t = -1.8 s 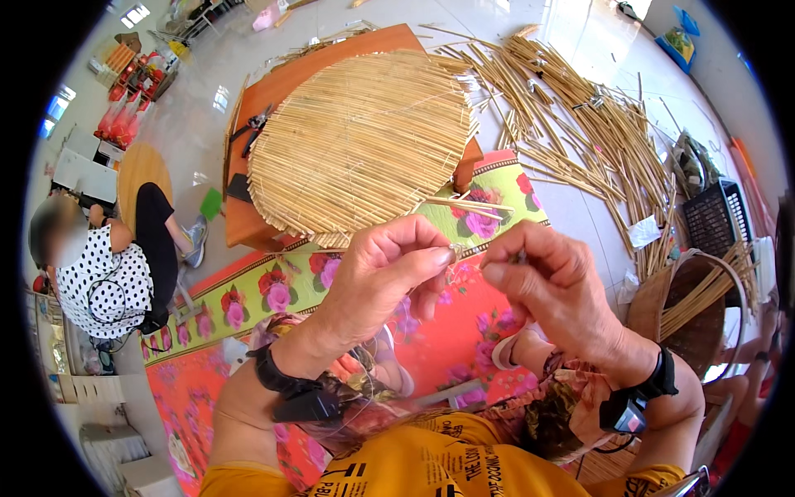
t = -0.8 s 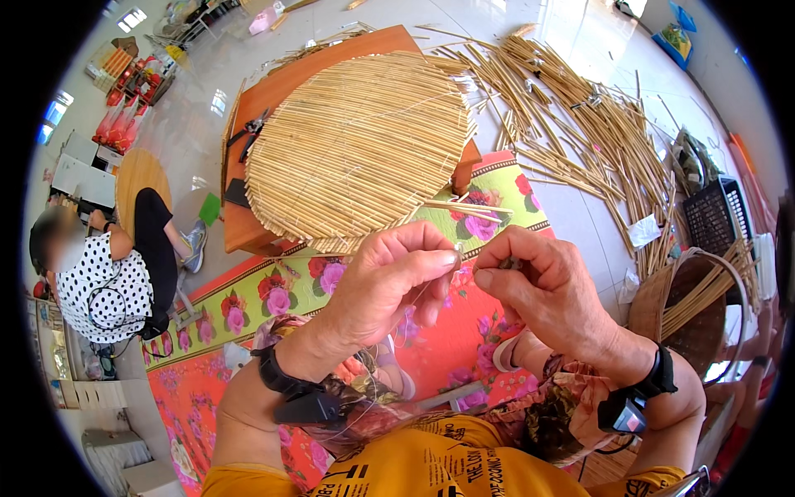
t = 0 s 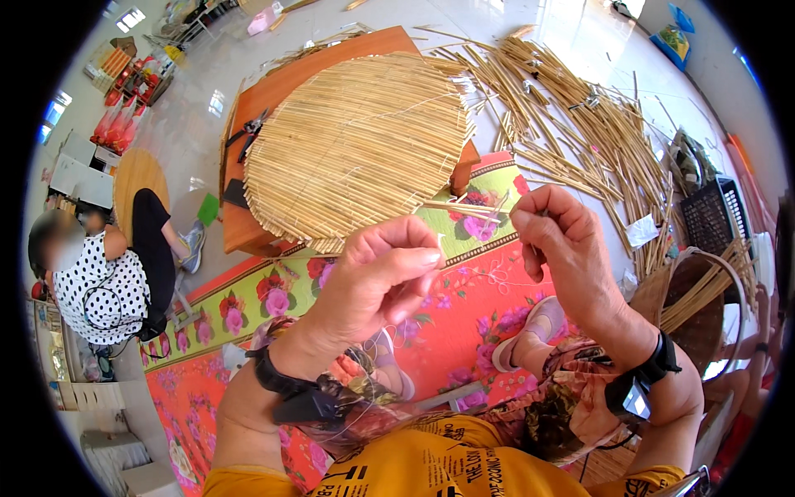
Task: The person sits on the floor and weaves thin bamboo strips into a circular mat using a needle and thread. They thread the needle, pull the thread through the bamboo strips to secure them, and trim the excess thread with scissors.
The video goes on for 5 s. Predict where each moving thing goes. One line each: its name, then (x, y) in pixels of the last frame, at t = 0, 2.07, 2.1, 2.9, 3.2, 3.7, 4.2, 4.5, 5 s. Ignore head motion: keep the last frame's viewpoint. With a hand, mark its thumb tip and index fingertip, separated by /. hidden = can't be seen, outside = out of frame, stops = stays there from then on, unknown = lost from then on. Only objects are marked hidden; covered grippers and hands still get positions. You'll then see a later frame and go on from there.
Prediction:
white thread: (470, 267) (368, 430) (366, 432) (324, 378) (328, 384) (244, 347) (265, 409) (271, 406) (270, 392)
left hand: (429, 250)/(433, 259) (351, 436)/(348, 436) (343, 434)/(339, 434) (208, 368)/(209, 364) (302, 402)/(284, 394) (185, 348)/(191, 351) (282, 435)/(284, 435) (325, 424)/(327, 427) (348, 412)/(343, 405)
right hand: (522, 214)/(518, 222) (567, 187)/(558, 181) (567, 186)/(558, 180) (567, 183)/(562, 186) (540, 182)/(538, 185) (527, 184)/(522, 186) (550, 175)/(544, 171) (537, 176)/(533, 174) (526, 180)/(522, 177)

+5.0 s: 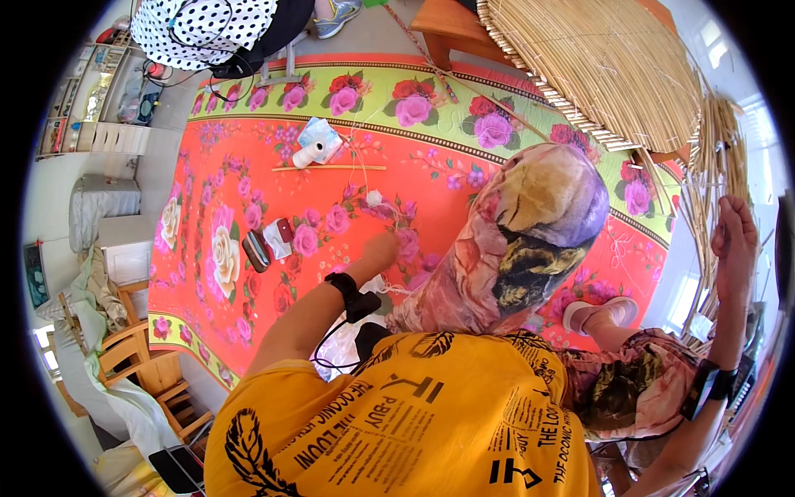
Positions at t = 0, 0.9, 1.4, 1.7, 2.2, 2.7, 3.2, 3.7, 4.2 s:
white thread: (364, 180) (379, 168) (374, 170) (474, 169) (717, 213) (711, 221) (722, 205) (702, 162) (692, 197)
left hand: (395, 253)/(395, 243) (367, 219)/(369, 204) (361, 220)/(358, 209) (381, 173)/(381, 167) (716, 229)/(721, 212) (711, 213)/(703, 219) (725, 193)/(720, 208) (647, 20)/(649, 26) outside
right hand: (726, 204)/(723, 199) (734, 215)/(728, 211) (731, 212)/(726, 206) (725, 214)/(718, 215) (719, 233)/(714, 231) (714, 240)/(710, 241) (715, 228)/(703, 232) (721, 274)/(716, 277) (755, 342)/(751, 344)

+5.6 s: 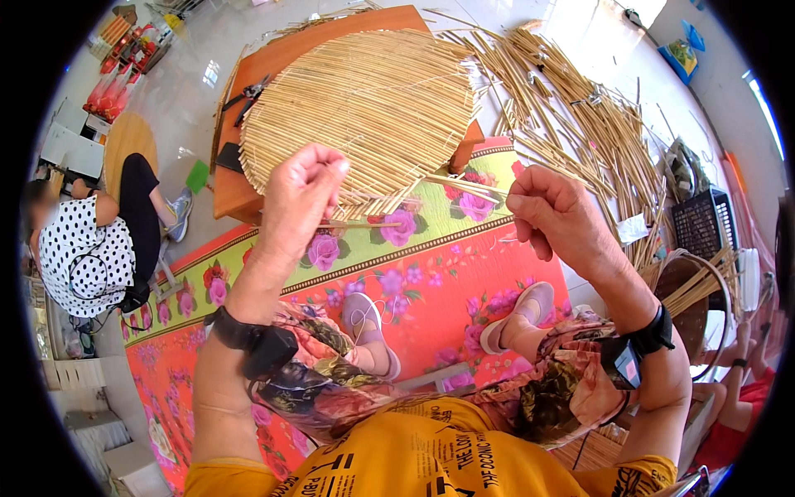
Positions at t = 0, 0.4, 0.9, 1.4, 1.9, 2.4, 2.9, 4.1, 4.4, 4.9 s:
white thread: (422, 180) (448, 188) (519, 240) (510, 237) (507, 234) (491, 212) (447, 181) (455, 209) (475, 235) (486, 255)
left hand: (346, 164)/(347, 166) (362, 177)/(358, 167) (466, 219)/(478, 207) (466, 219)/(473, 221) (474, 235)/(481, 234) (452, 213)/(461, 220) (345, 159)/(350, 164) (407, 185)/(408, 188) (428, 226)/(426, 223) (471, 284)/(466, 278)
right hand: (514, 199)/(517, 211) (534, 205)/(537, 217) (547, 192)/(544, 202) (536, 202)/(532, 211) (526, 201)/(524, 210) (525, 200)/(524, 207) (563, 213)/(565, 221) (505, 226)/(511, 235) (516, 240)/(519, 247) (493, 260)/(497, 258)

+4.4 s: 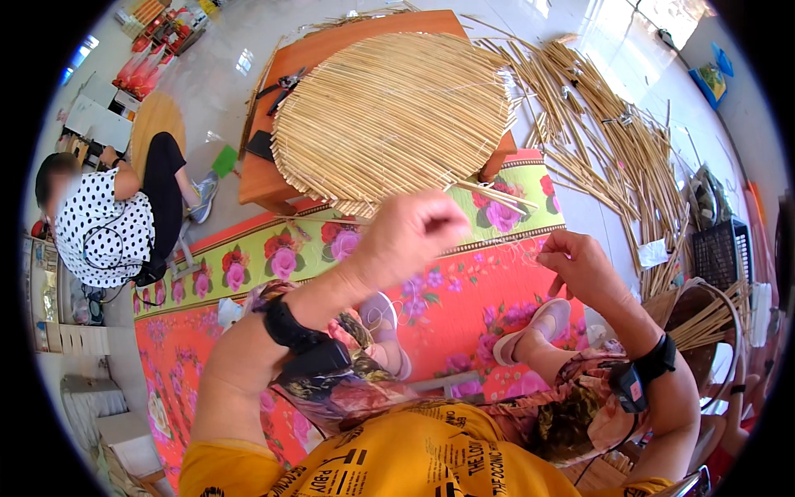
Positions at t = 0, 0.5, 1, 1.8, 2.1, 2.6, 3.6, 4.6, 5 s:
white thread: (509, 245) (518, 265) (515, 245) (517, 233) (516, 210) (500, 376) (501, 391) (526, 256) (553, 216)
left hand: (465, 231)/(463, 228) (501, 293)/(498, 287) (498, 268)/(490, 264) (508, 238)/(502, 237) (488, 202)/(486, 208) (500, 307)/(495, 316) (526, 313)/(519, 317) (509, 206)/(517, 216) (539, 217)/(548, 221)
right hand: (547, 254)/(549, 261) (523, 271)/(527, 270) (517, 254)/(519, 260) (522, 240)/(516, 217) (543, 233)/(541, 241) outside outside (571, 310)/(553, 314) (572, 190)/(566, 197)

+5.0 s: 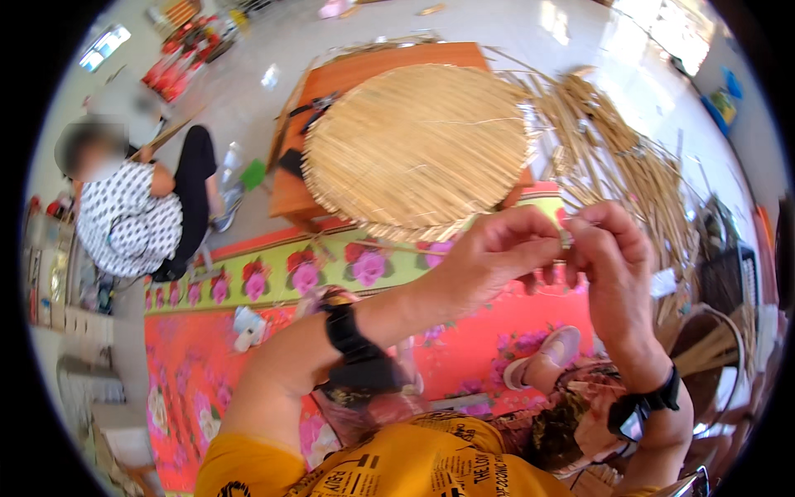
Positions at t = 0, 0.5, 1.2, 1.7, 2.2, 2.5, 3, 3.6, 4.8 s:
white thread: (565, 244) (571, 249) (564, 253) (569, 252) (586, 256) (585, 260) (587, 265) (587, 271) (583, 273)
metal sewing needle: hidden hidden (557, 259) (568, 254) (577, 241) (581, 243) (585, 250) (582, 260) (582, 266)
left hand: (554, 244)/(561, 248) (558, 252)/(567, 255) (554, 254)/(554, 247) (554, 240)/(559, 248) (567, 262)/(571, 264) (571, 265)/(574, 268) (570, 271)/(576, 273) (569, 281)/(576, 279) (569, 288)/(576, 285)
right hand: (582, 222)/(577, 228) (586, 253)/(579, 253) (569, 260)/(569, 262) (578, 258)/(579, 263) (596, 252)/(596, 259) (591, 268)/(602, 267) (593, 273)/(607, 273) (593, 276)/(607, 278) (589, 284)/(600, 279)

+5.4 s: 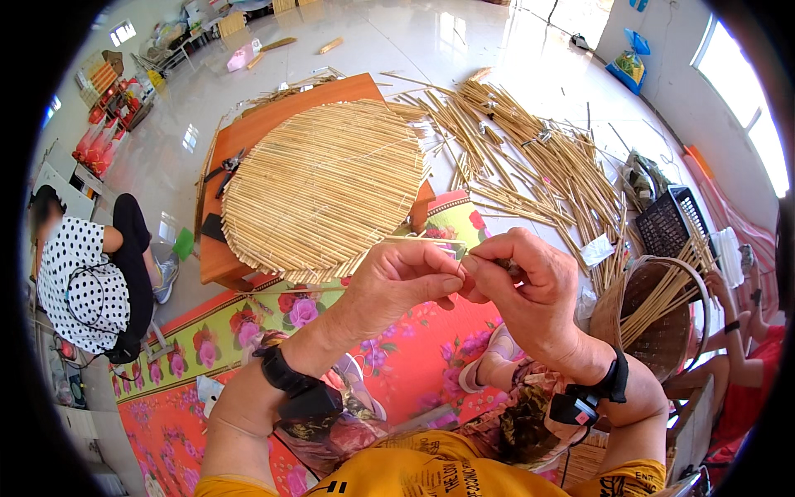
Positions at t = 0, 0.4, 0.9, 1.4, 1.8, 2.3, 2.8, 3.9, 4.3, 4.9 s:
white thread: (462, 262) (463, 264) (464, 266) (462, 267) (454, 289) (435, 339) (449, 280) (486, 250) (519, 269) (513, 268)
metal sewing needle: (462, 257) (460, 259) (460, 260) (460, 261) (453, 260) (423, 230) (448, 219) (470, 237) (511, 259) (507, 260)
left hand: (453, 281)/(463, 274) (451, 279)/(464, 277) (450, 280)/(462, 280) (451, 285)/(460, 280) (445, 275)/(452, 269) (427, 250)/(426, 250) (436, 262)/(444, 230) (464, 262)/(469, 258) (502, 282)/(513, 273) (498, 285)/(509, 275)
right hand: (471, 268)/(480, 263) (473, 272)/(481, 265) (476, 273)/(484, 267) (475, 274)/(483, 268) (472, 300)/(471, 297) (530, 465)/(480, 469) (476, 249)/(471, 256) (501, 246)/(499, 254) (526, 272)/(536, 274) (520, 268)/(533, 273)

